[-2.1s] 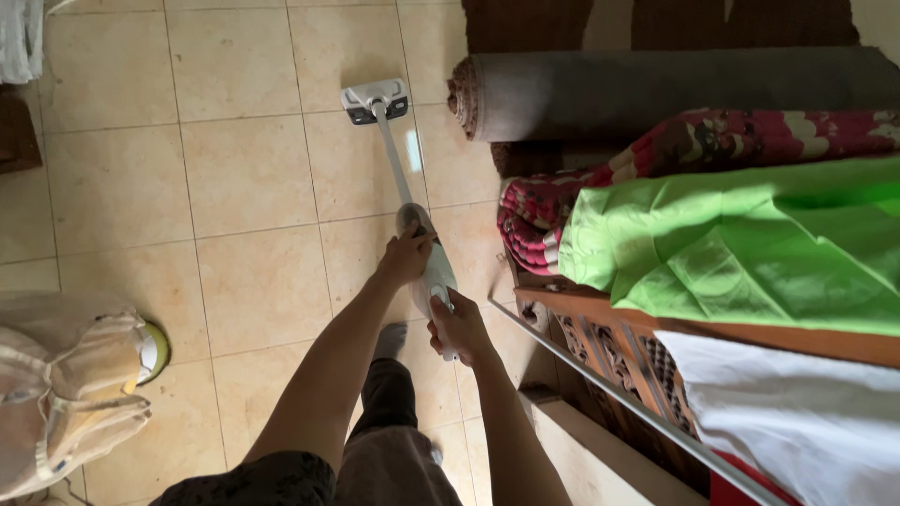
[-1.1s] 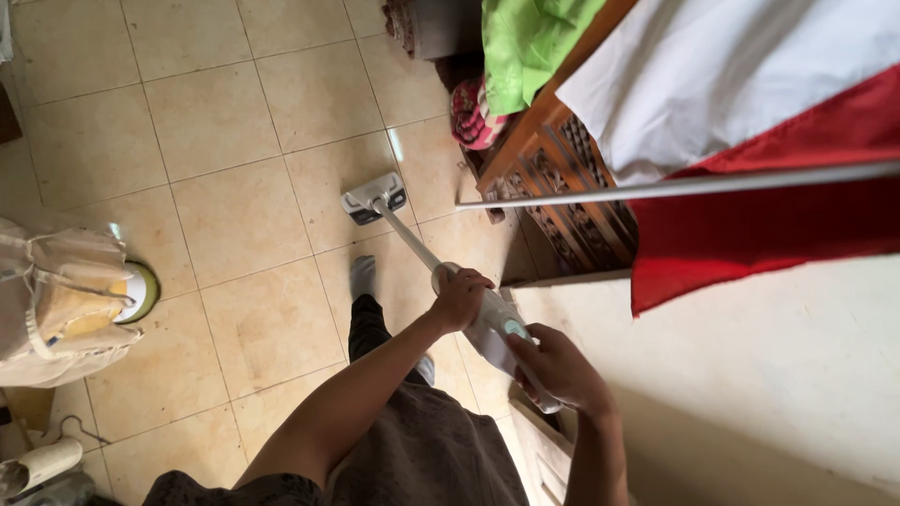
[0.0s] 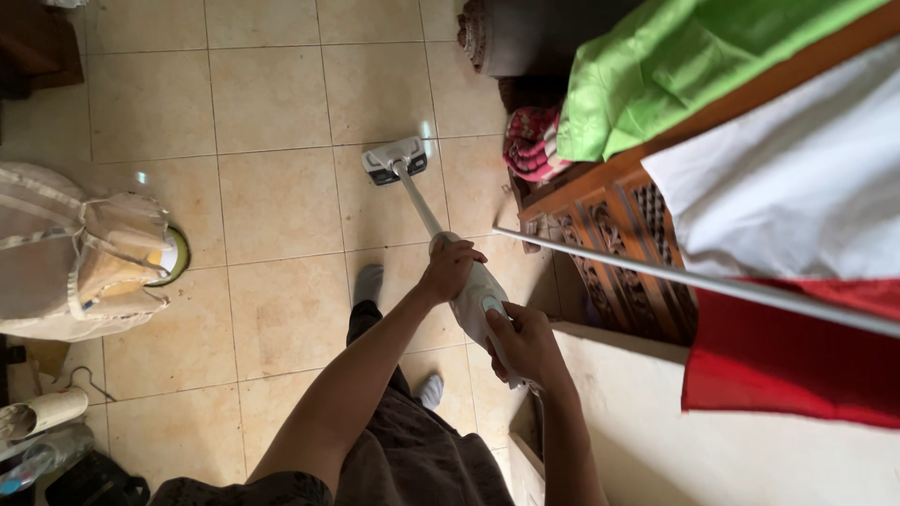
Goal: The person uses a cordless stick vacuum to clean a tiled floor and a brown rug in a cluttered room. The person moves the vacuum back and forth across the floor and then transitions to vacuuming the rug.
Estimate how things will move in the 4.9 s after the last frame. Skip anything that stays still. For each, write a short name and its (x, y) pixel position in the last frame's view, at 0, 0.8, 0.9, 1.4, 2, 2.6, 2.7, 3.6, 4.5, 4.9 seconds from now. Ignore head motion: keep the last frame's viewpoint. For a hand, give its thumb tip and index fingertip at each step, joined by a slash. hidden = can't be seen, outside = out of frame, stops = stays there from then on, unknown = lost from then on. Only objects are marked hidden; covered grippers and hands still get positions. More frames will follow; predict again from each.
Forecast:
white cordless stick vacuum: (440, 240) (356, 77) (351, 74) (360, 146) (389, 333) (401, 413) (392, 386) (301, 159) (263, 159) (289, 297)
left hand: (466, 264)/(473, 267) (388, 119)/(400, 127) (383, 118)/(394, 127) (393, 188)/(401, 196) (423, 341)/(434, 352) (439, 419)/(450, 423) (430, 394)/(441, 399) (338, 200)/(349, 209) (322, 197)/(327, 198) (352, 306)/(359, 305)
right hand: (489, 310)/(484, 332) (374, 122)/(370, 138) (367, 125)/(361, 133) (381, 202)/(375, 206) (421, 442)/(412, 439) outside outside/(427, 491) (306, 230)/(304, 231) (260, 213)/(260, 229) (305, 390)/(306, 395)

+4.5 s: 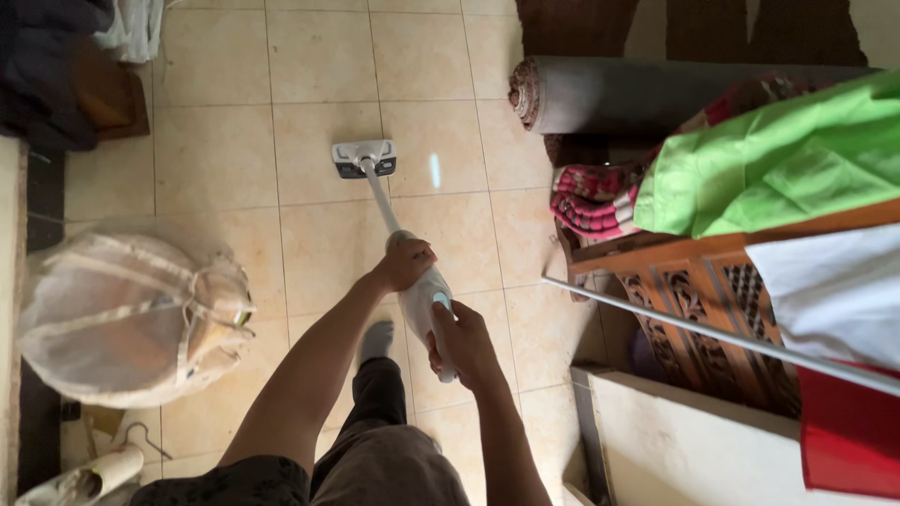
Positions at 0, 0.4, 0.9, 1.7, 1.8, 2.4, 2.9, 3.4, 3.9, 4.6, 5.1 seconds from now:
white cordless stick vacuum: (398, 239) (433, 374) (464, 464) (394, 343) (382, 319) (305, 192) (286, 183) (375, 266) (468, 327) (397, 286) (259, 219)
left hand: (428, 265)/(431, 265) (465, 373)/(469, 371) (497, 444)/(501, 444) (430, 343)/(435, 341) (419, 323)/(421, 315) (351, 216)/(356, 214) (331, 200)/(339, 201) (420, 259)/(419, 265) (506, 314)/(503, 308) (426, 277)/(430, 269) (308, 217)/(301, 205)
right hand: (436, 306)/(428, 318) (499, 483)/(490, 484) outside (453, 431)/(451, 451) (436, 403)/(431, 419) (340, 249)/(338, 261) (329, 229)/(322, 246) (464, 286)/(462, 307) (584, 353)/(584, 371) (486, 301)/(491, 317) (336, 218)/(336, 230)

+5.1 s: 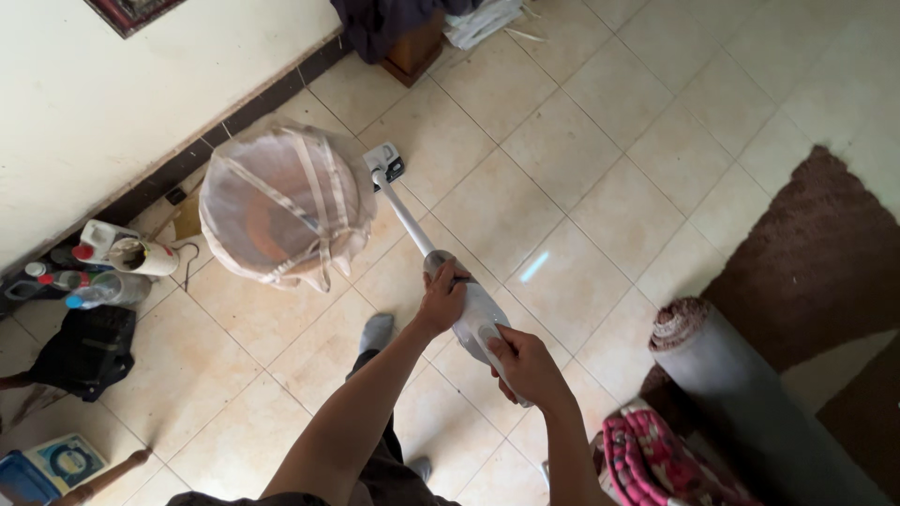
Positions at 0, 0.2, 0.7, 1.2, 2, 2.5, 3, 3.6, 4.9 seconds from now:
white cordless stick vacuum: (435, 261) (415, 212) (368, 139) (399, 167) (495, 360) (480, 437) (415, 433) (292, 426) (489, 458)
left hand: (459, 284)/(462, 267) (440, 241)/(446, 231) (389, 169)/(396, 160) (418, 191)/(425, 184) (527, 364)/(530, 360) (525, 421)/(517, 415) (462, 408)/(459, 394) (348, 398)/(350, 390) (525, 425)/(524, 410)
right hand: (492, 339)/(480, 341) (465, 279)/(457, 288) (401, 194)/(399, 203) (436, 228)/(434, 228) (590, 449)/(573, 459) outside outside outside outside

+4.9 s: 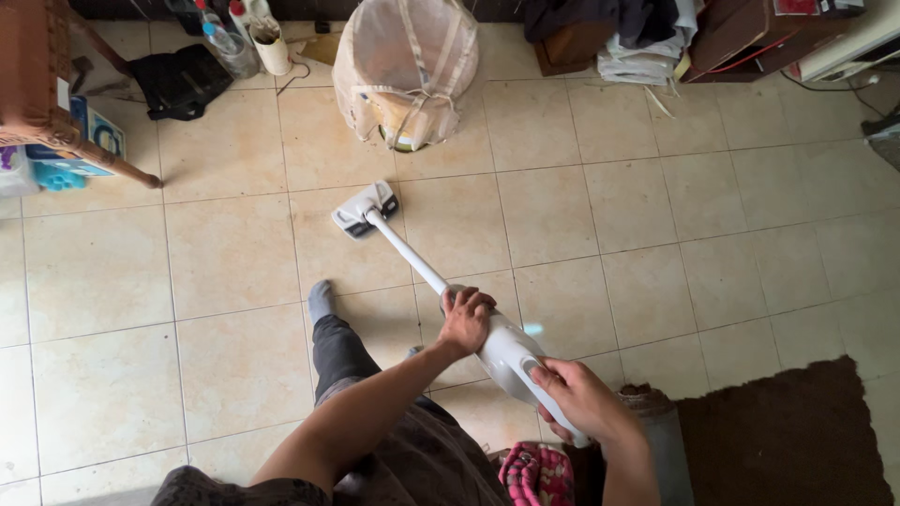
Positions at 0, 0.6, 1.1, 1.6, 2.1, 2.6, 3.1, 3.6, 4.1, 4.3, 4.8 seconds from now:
white cordless stick vacuum: (449, 294) (418, 234) (353, 138) (323, 119) (423, 141) (560, 146) (503, 139) (362, 95) (306, 97) (328, 105) (467, 106)
left hand: (483, 316)/(489, 309) (444, 255)/(450, 251) (381, 161)/(395, 160) (350, 147)/(358, 144) (442, 157)/(447, 156) (569, 155)/(564, 153) (507, 153)/(506, 144) (388, 107)/(369, 110) (338, 108)/(334, 106) (360, 113)/(361, 111) (485, 111)/(483, 112)
right hand: (530, 369)/(527, 388) (482, 285)/(485, 306) (409, 155)/(409, 177) (373, 140)/(380, 169) (509, 139)/(514, 163) (687, 117)/(679, 138) (609, 119)/(617, 140) (433, 75)/(448, 97) (372, 88)/(388, 107) (399, 92)/(419, 111) (559, 59)/(567, 82)

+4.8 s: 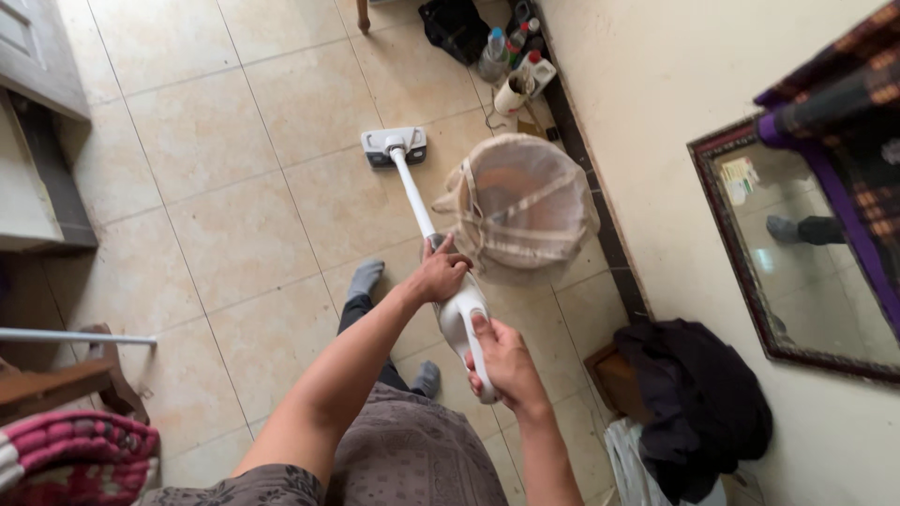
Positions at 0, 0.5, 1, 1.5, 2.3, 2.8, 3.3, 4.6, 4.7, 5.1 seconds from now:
white cordless stick vacuum: (435, 243) (489, 350) (450, 279) (381, 168) (319, 30) outside outside outside outside outside
left hand: (459, 274)/(463, 275) (514, 369)/(513, 366) (471, 292)/(482, 288) (413, 197)/(427, 200) (359, 81)/(374, 87) outside outside outside outside outside
right hand: (476, 313)/(465, 335) (564, 449)/(544, 458) (504, 352)/(497, 377) (413, 215)/(411, 247) (336, 49)/(337, 86) outside outside outside outside outside

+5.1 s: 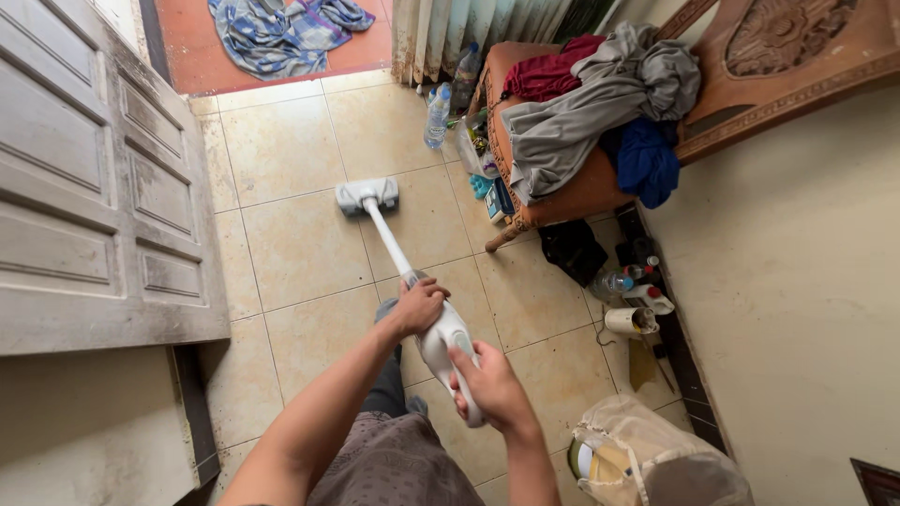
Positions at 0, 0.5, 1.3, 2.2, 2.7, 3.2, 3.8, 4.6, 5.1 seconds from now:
white cordless stick vacuum: (413, 281) (419, 311) (319, 151) (303, 215) (319, 356) (303, 313) (232, 196) (196, 171) (219, 291)
left hand: (437, 302)/(441, 303) (443, 323)/(454, 320) (351, 183)/(362, 184) (352, 246)/(357, 249) (372, 369)/(379, 366) (358, 328)/(367, 328) (284, 228)/(295, 225) (244, 201)/(258, 204) (273, 313)/(283, 312)
right hand: (452, 346)/(452, 357) (465, 390)/(463, 388) (331, 199)/(332, 204) (332, 263)/(326, 278) (346, 455)/(342, 449) (318, 389)/(322, 392) (237, 247)/(244, 247) (186, 220)/(193, 233) (230, 361)/(230, 373)

